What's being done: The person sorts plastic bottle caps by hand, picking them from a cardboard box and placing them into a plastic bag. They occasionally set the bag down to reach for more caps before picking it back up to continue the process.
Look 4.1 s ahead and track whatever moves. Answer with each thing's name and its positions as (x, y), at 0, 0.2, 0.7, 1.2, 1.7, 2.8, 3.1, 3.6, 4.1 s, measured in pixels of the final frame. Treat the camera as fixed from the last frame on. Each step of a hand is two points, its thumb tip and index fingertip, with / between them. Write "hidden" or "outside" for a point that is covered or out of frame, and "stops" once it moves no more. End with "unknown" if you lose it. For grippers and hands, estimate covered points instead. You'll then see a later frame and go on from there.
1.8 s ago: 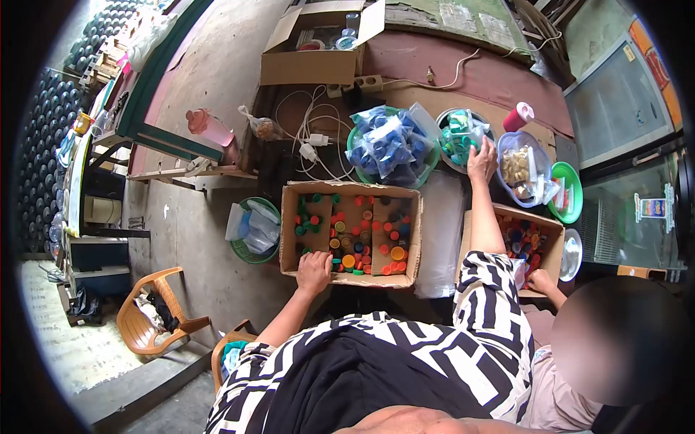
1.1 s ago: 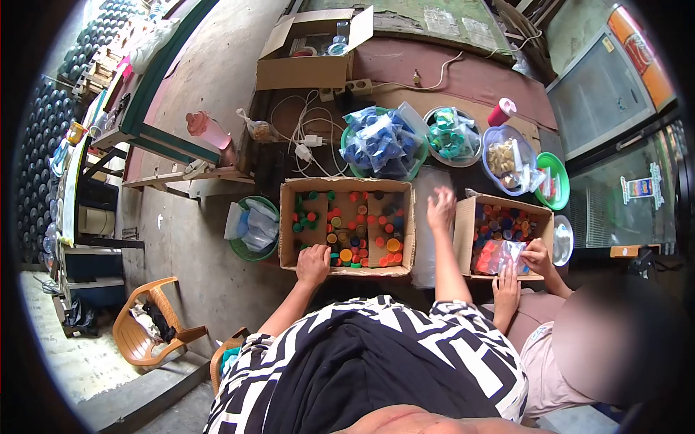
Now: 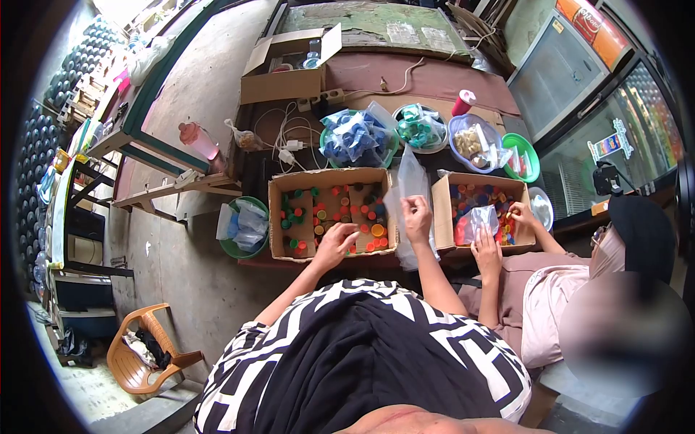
clear plastic bag: (410, 182) (379, 208) (369, 219) (373, 211) (342, 225) (294, 224) (293, 230) (289, 218) (264, 186)
left hand: (357, 233)/(355, 225) (373, 229)/(370, 222) (349, 227)/(352, 228) (358, 233)/(349, 235) (337, 224)/(321, 229) (279, 219)/(280, 211) (275, 224)/(277, 224) (278, 221)/(289, 199) (249, 196)/(249, 169)
right hand: (403, 197)/(406, 199) (384, 210)/(389, 211) (372, 234)/(378, 249) (388, 213)/(391, 205) (339, 220)/(340, 226) (310, 228)/(310, 210) (312, 230)/(313, 223) (297, 218)/(295, 206) (349, 222)/(350, 219)

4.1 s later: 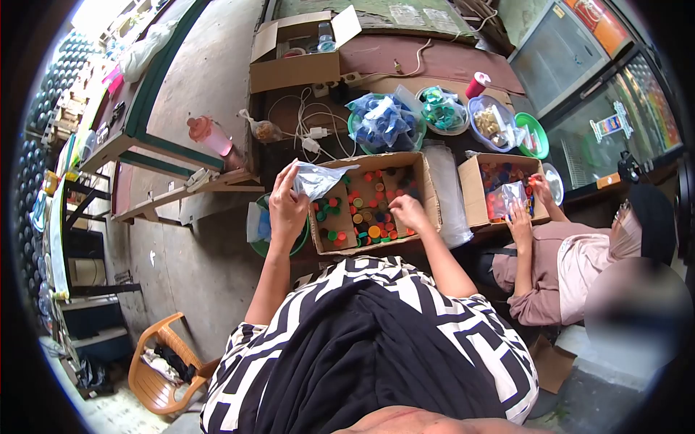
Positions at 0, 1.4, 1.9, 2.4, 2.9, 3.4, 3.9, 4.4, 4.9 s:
clear plastic bag: (318, 179) (311, 196) (316, 181) (338, 187) (362, 190) (363, 191) (362, 186) (363, 201) (286, 183)
green bottle cap: hidden hidden (371, 199) (378, 193) (371, 210) (373, 212) (374, 207) (357, 191) hidden
left hand: (300, 191)/(298, 161) (294, 209)/(287, 183) (301, 191)/(300, 164) (325, 195)/(322, 170) (375, 207)/(344, 186) (375, 208)/(346, 183) (366, 197)/(344, 173) (350, 211)/(350, 181) (270, 200)/(261, 166)
right hand: (390, 208)/(390, 204) (360, 200)/(361, 195) (375, 194)/(370, 192) (379, 195)/(383, 186) (374, 216)/(369, 205) (379, 217)/(384, 207) (371, 217)/(367, 200) (362, 199)/(362, 178) (335, 209)/(327, 196)

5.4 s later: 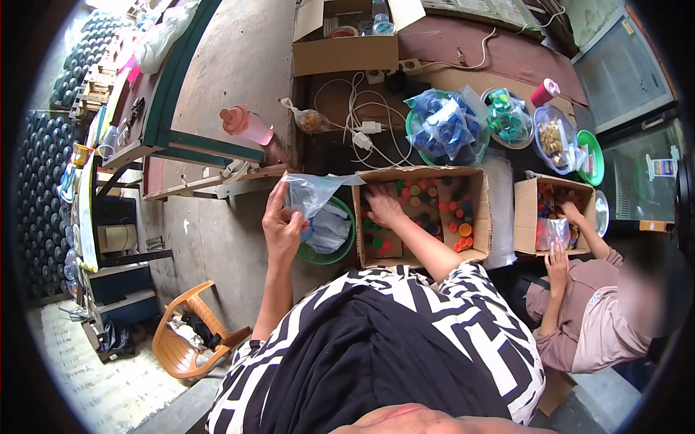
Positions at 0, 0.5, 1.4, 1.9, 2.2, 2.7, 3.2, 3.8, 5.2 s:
clear plastic bag: (312, 193) (329, 200) (380, 235) (393, 233) (393, 232) (386, 227) (381, 231) (384, 233) (382, 218)
green bottle cap: hidden hidden hidden hidden (422, 213) (382, 219) hidden hidden hidden
left hand: (296, 210)/(283, 176) (313, 217)/(302, 182) (361, 251)/(360, 216) (374, 248)/(377, 215) (376, 242)/(383, 211) (368, 235)/(379, 203) (358, 243)/(369, 209) (365, 247)/(371, 213) (360, 230)/(370, 196)
right hand: (368, 211)/(366, 194) (399, 220)/(395, 213) (421, 214)/(417, 206) (417, 227)/(410, 222) (421, 216)/(424, 202) (417, 209)/(418, 200) (398, 230)/(394, 220) (416, 208)/(415, 199) (423, 192)/(423, 187)

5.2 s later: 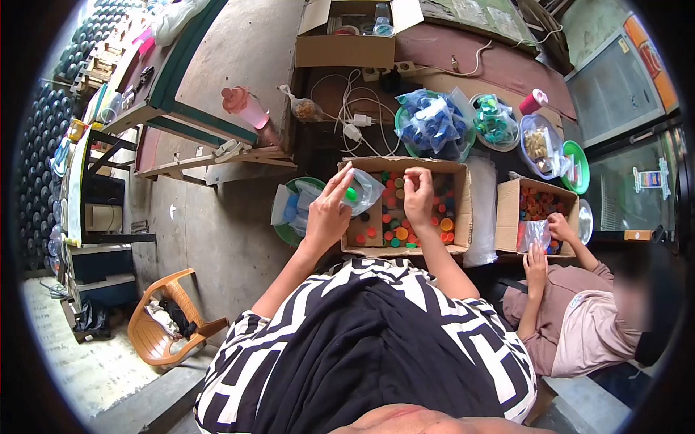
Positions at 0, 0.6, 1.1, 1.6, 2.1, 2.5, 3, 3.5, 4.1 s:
clear plastic bag: (364, 192) (356, 189) (363, 191) (354, 183) (362, 195) (386, 208) (384, 209) (392, 206) (405, 203)
teal bottle cap: hidden hidden hidden hidden (394, 195) (379, 208) hidden hidden hidden
left hand: (342, 203)/(354, 169) (337, 201)/(353, 168) (350, 196)/(367, 163) (331, 195)/(342, 157) (339, 207)/(350, 173) (367, 212)/(383, 180) (367, 219)/(375, 187) (377, 215)/(389, 184) (389, 209)/(406, 179)
right hand: (406, 177)/(406, 172) (358, 202)/(356, 188) (378, 187)/(377, 173) (357, 216)/(354, 205) (399, 193)/(401, 188) (400, 195)/(395, 185) (391, 227)/(393, 211) (419, 202)/(424, 187) (416, 205)/(420, 181)

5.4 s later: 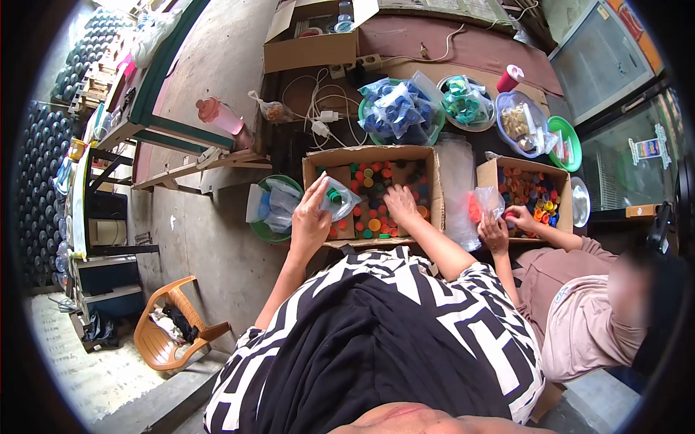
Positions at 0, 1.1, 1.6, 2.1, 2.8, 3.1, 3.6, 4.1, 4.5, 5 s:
lime green bottle cap: hidden hidden hidden hidden hidden hidden hidden (361, 161) (340, 188) (340, 201)
left hand: (322, 210)/(327, 178) (324, 196)/(337, 166) (332, 198)/(346, 169) (323, 210)/(332, 178) (326, 203)/(333, 171) (319, 203)/(328, 172) (312, 201)/(322, 171) (320, 199)/(333, 170) (328, 202)/(338, 172) (329, 216)/(336, 186)
right hand: (394, 206)/(388, 198) (390, 201)/(391, 199) (358, 176)/(359, 172) (385, 186)/(383, 186) (356, 173)/(355, 168) (373, 196)/(371, 184) (371, 191)/(376, 184) (363, 171)/(366, 167) (375, 184)/(378, 181) (381, 200)/(383, 199)

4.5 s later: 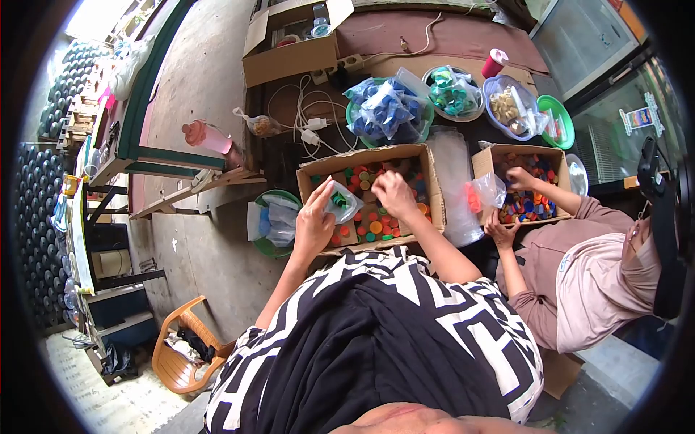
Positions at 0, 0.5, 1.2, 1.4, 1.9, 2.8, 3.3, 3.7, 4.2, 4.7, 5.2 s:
clear plastic bag: (343, 203) (346, 214) (346, 213) (341, 212) (335, 211) (328, 214) (338, 218) (341, 219) (331, 219) (315, 214) (314, 205)
lime green bottle cap: (338, 199) (340, 211) (339, 208) (335, 207) (330, 205) (322, 207) (333, 214) (336, 214) (323, 213) (310, 211) (310, 202)
left hand: (327, 213)/(334, 183) (331, 227)/(334, 196) (330, 226)/(333, 193) (326, 226)/(328, 193) (319, 221)/(326, 189) (315, 224)/(318, 192) (327, 230)/(329, 198) (330, 229)/(332, 198) (317, 227)/(320, 194) (298, 227)/(302, 194) (298, 215)/(307, 184)
right hand: (372, 188)/(375, 185) (379, 202)/(382, 200) (384, 225)/(382, 223) (384, 230)/(382, 231) (351, 202)/(349, 182) (369, 229)/(365, 228) (378, 228)/(377, 221) (377, 214)/(375, 207) (334, 211)/(330, 198) (355, 178)/(355, 173) (357, 171)/(359, 167)

